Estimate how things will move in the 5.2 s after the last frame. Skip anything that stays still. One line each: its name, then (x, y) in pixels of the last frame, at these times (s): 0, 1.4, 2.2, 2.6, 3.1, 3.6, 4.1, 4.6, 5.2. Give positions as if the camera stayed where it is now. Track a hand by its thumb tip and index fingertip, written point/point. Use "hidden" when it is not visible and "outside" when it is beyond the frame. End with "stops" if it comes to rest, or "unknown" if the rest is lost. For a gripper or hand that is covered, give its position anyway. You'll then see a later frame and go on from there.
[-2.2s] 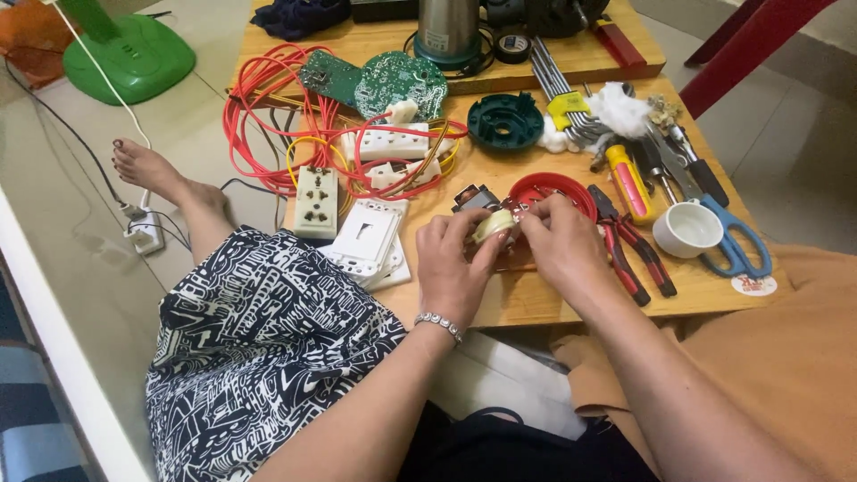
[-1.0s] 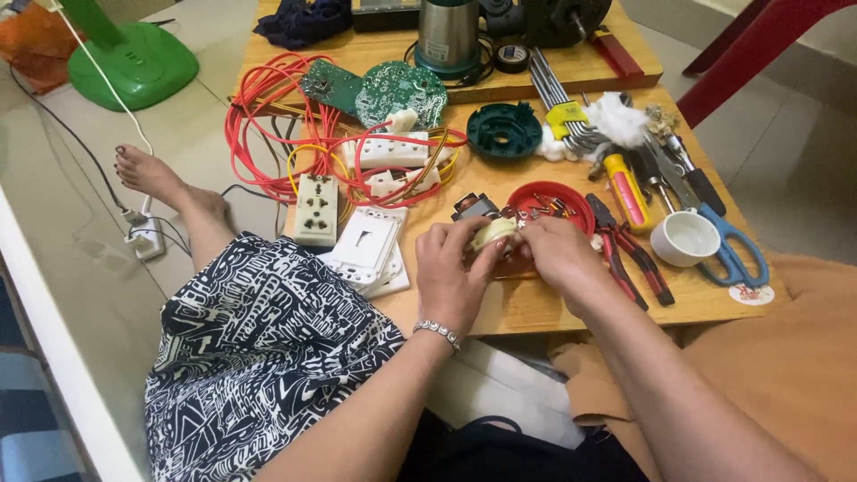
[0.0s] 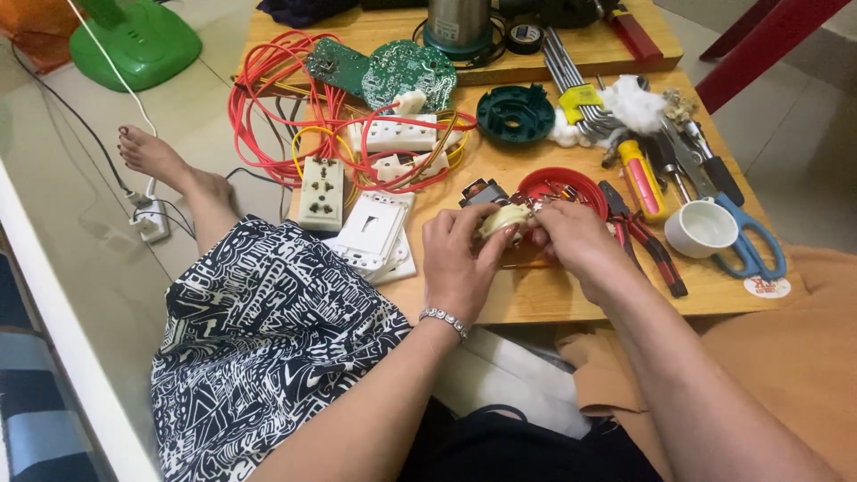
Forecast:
round red dish of screws: (561, 206) (561, 206) (561, 206) (561, 206) (561, 206) (561, 206) (561, 206) (563, 195) (564, 188)
right hand: (537, 212)/(525, 226) (599, 201)/(595, 232) (581, 216)/(582, 214) (580, 218)/(579, 215) (548, 190)/(548, 183) (568, 193)/(567, 187) (548, 240)/(546, 227) (536, 245)/(530, 233) (554, 221)/(558, 208)

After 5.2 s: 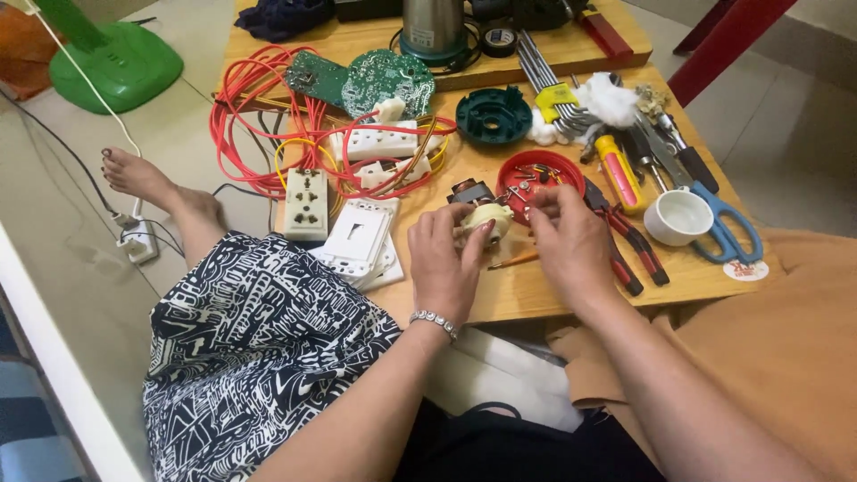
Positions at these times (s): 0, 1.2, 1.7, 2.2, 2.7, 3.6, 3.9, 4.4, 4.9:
left hand: (488, 227)/(469, 211) (488, 231)/(476, 207) (499, 239)/(481, 216) (496, 240)/(484, 214) (499, 239)/(485, 216) (494, 247)/(488, 206) stops
right hand: (532, 217)/(535, 204) (506, 213)/(504, 204) (531, 210)/(528, 199) (529, 215)/(525, 203) (527, 216)/(524, 203) (528, 228)/(522, 213) (515, 234)/(515, 217) (507, 235)/(519, 208) (509, 234)/(514, 206)

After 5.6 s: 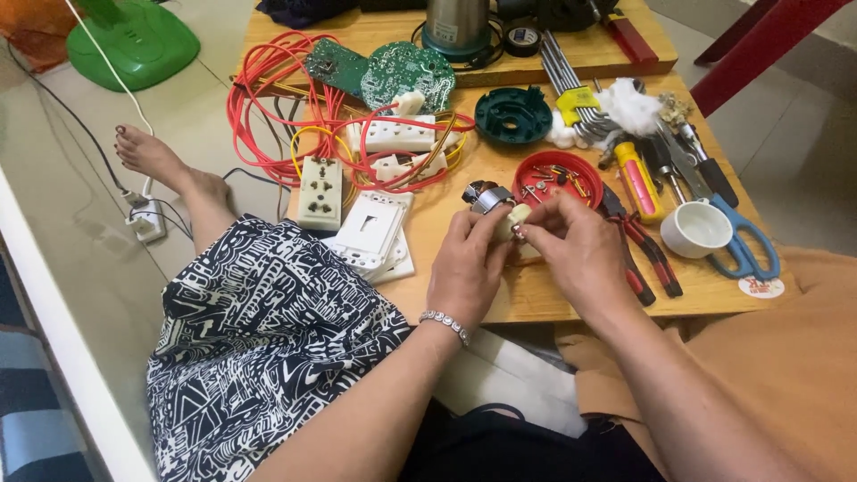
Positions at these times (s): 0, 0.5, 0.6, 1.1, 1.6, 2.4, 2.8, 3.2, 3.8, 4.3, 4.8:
right hand: (524, 235)/(525, 221) (528, 232)/(523, 227) (523, 235)/(527, 229) (525, 225)/(515, 234) (530, 226)/(522, 236) (530, 219)/(522, 234) (524, 220)/(520, 237) (528, 221)/(521, 232) (529, 217)/(521, 242) stops

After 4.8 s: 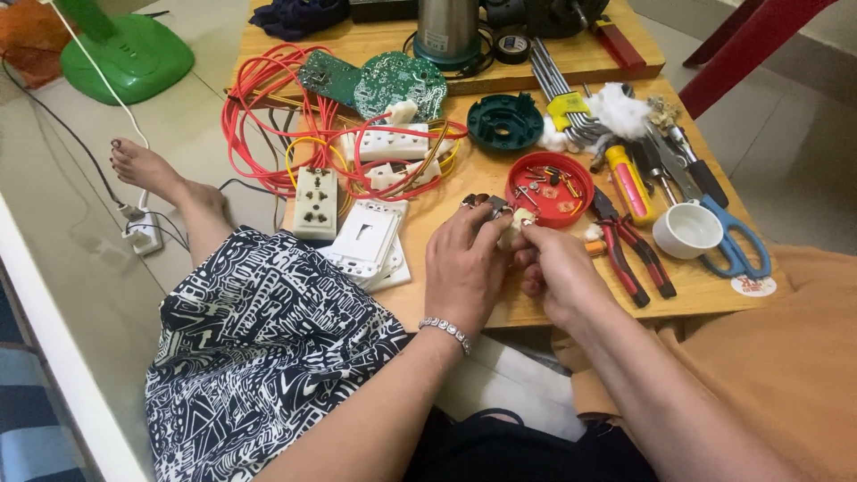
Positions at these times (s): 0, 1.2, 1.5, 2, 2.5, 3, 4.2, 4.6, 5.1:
thin orange screwdriver: (593, 246) (593, 246) (593, 246) (546, 268) (556, 283) (536, 261) (537, 263) (532, 255) (538, 258)
left hand: (509, 246)/(508, 222) (501, 248)/(503, 205) (502, 246)/(500, 206) (492, 245)/(493, 201) (495, 247)/(491, 202) (504, 256)/(492, 199) (499, 256)/(498, 203) stops
right hand: (524, 223)/(512, 245) (568, 232)/(568, 227) (554, 223)/(555, 216) (559, 279)/(552, 263) (563, 304)/(547, 290) (541, 270)/(522, 247) (548, 262)/(525, 245) (533, 270)/(524, 259) (534, 274)/(535, 257)

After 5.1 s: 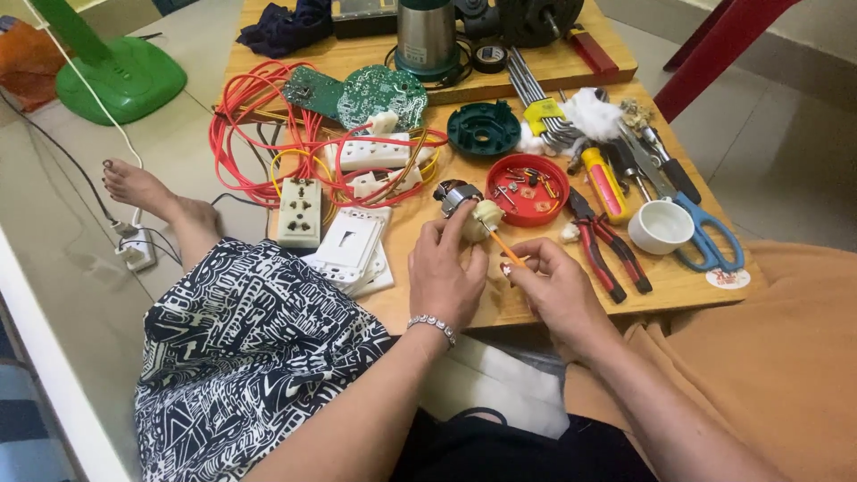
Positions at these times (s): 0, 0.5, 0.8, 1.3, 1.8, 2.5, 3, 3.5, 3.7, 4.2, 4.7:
right hand: (509, 269)/(511, 253) (509, 270)/(511, 254) (519, 259)/(505, 260) (519, 260)/(508, 261) (521, 259)/(511, 254) (517, 260)/(509, 246) (522, 248)/(506, 255) (515, 257)/(514, 246) (521, 254)/(513, 250) (515, 261)/(514, 248) (503, 254)/(509, 250)

